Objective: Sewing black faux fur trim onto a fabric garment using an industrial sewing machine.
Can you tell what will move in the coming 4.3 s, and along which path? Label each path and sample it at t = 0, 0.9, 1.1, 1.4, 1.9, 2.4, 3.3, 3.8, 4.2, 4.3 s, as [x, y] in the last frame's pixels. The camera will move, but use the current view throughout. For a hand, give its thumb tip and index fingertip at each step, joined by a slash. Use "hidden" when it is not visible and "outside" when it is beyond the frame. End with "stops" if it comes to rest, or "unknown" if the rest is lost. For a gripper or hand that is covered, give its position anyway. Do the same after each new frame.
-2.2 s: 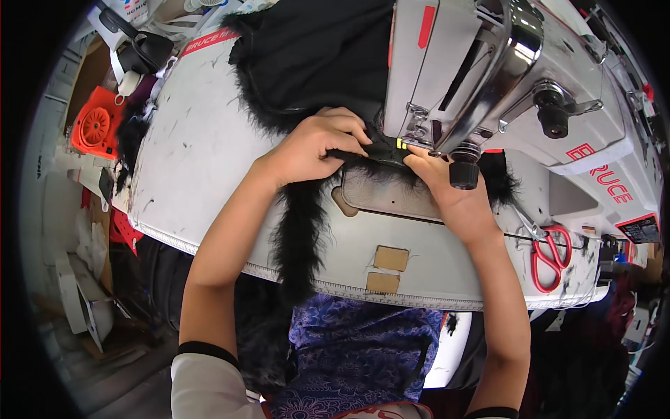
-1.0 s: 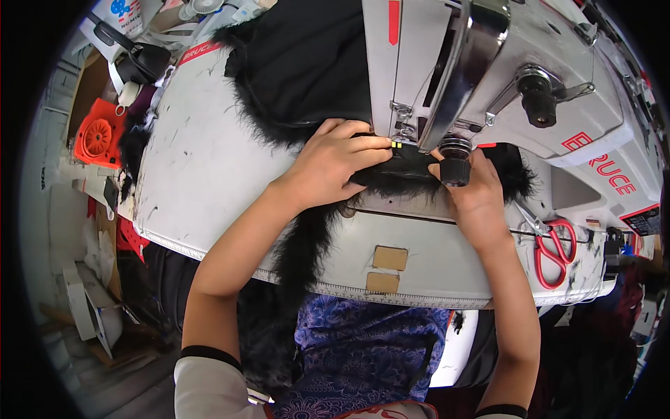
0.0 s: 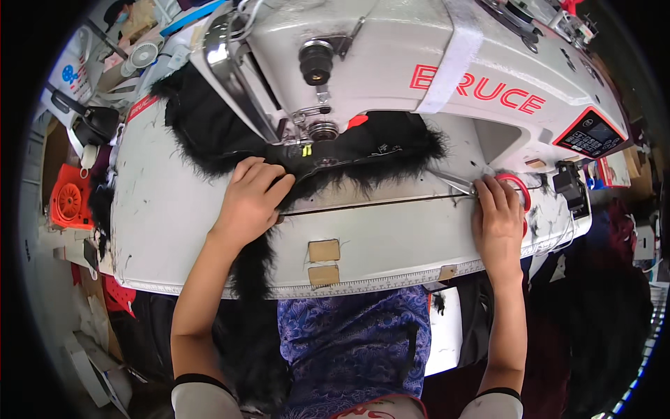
black garment with faux fur trim: [246, 136] [238, 127] [238, 127] [245, 121] [250, 112] [253, 123] [242, 126] stops
red-handled scissors: [490, 192] [527, 210] stops
left hand: [275, 198]/[291, 179] [96, 270]/[98, 262] [85, 187]/[92, 159] [275, 143]/[258, 130] [301, 106]/[306, 86] [254, 130]/[253, 115] [290, 202]/[299, 180] [286, 209]/[292, 185] [292, 206]/[301, 182] [283, 213]/[292, 186]
right hand: [487, 208]/[484, 181] [341, 183]/[324, 166] [337, 182]/[323, 169] [361, 156]/[371, 150] [344, 181]/[376, 177] [363, 151]/[367, 139] [345, 183]/[329, 170] [348, 186]/[330, 169] [343, 182]/[325, 166] [342, 182]/[324, 165]

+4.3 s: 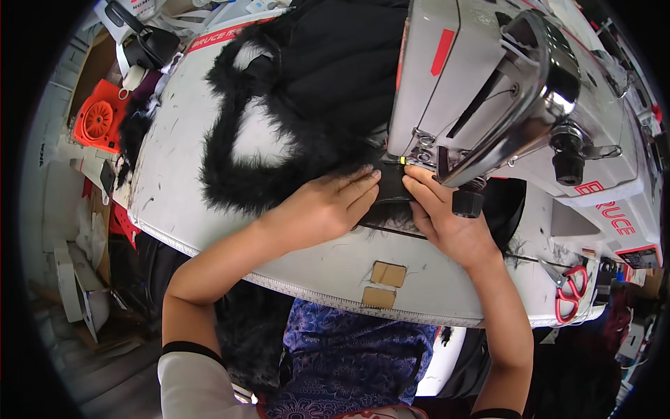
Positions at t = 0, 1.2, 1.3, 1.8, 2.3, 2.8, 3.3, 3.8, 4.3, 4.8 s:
left hand: [349, 212]/[371, 189] [347, 210]/[341, 198] [370, 211]/[366, 197] [375, 180]/[378, 149] [389, 168]/[383, 156] [364, 194]/[388, 168] [366, 191]/[391, 173] [351, 207]/[389, 160] [360, 188]/[391, 166] [364, 191]/[394, 172]
right hand: [422, 202]/[413, 180] [418, 206]/[408, 182] [416, 207]/[407, 182] [417, 204]/[410, 182] [425, 199]/[418, 174] [426, 200]/[418, 174] [430, 199]/[417, 176] [429, 193]/[420, 174] [428, 190]/[419, 170] [433, 195]/[418, 171]

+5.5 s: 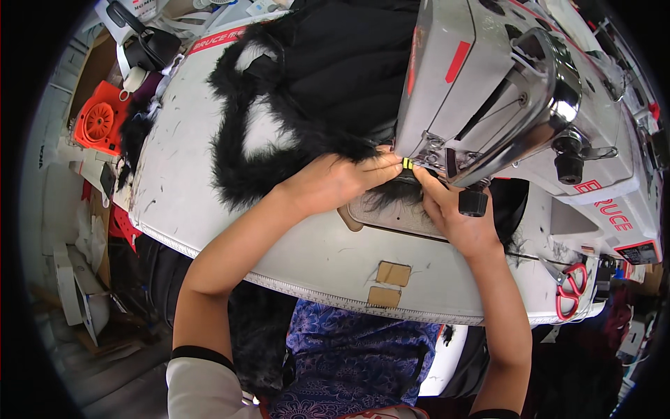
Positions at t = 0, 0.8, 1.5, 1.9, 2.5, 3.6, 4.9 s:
left hand: [357, 199]/[391, 170] [351, 182]/[391, 166] [347, 193]/[399, 172] [379, 218]/[401, 201] [372, 214]/[392, 201] [370, 174]/[395, 169] [355, 169]/[388, 157]
right hand: [432, 195]/[417, 174] [432, 190]/[424, 170] [436, 201]/[440, 189] [445, 221]/[433, 205] [431, 231]/[427, 214] [454, 204]/[445, 200] [451, 195]/[423, 175]

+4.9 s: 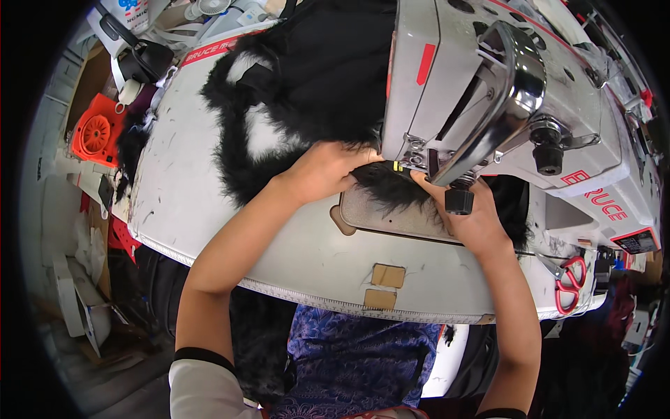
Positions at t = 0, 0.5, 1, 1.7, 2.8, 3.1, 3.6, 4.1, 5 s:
black garment with faux fur trim: [325, 100] [323, 112] [324, 112] [326, 114] [326, 116] [326, 115] [326, 111] [328, 110] [329, 103]
left hand: [348, 175]/[379, 162] [365, 216]/[389, 207] [349, 212]/[355, 208] [359, 216]/[376, 204] [355, 225]/[366, 217] [352, 227]/[366, 219] [362, 209]/[380, 199] [365, 201]/[380, 194] [364, 180]/[382, 173]
right hand: [444, 196]/[415, 178] [432, 234]/[423, 213] [423, 237]/[414, 222] [418, 225]/[407, 210] [417, 239]/[397, 219] [419, 239]/[398, 216] [433, 225]/[422, 209] [439, 218]/[421, 204] [452, 211]/[429, 187]

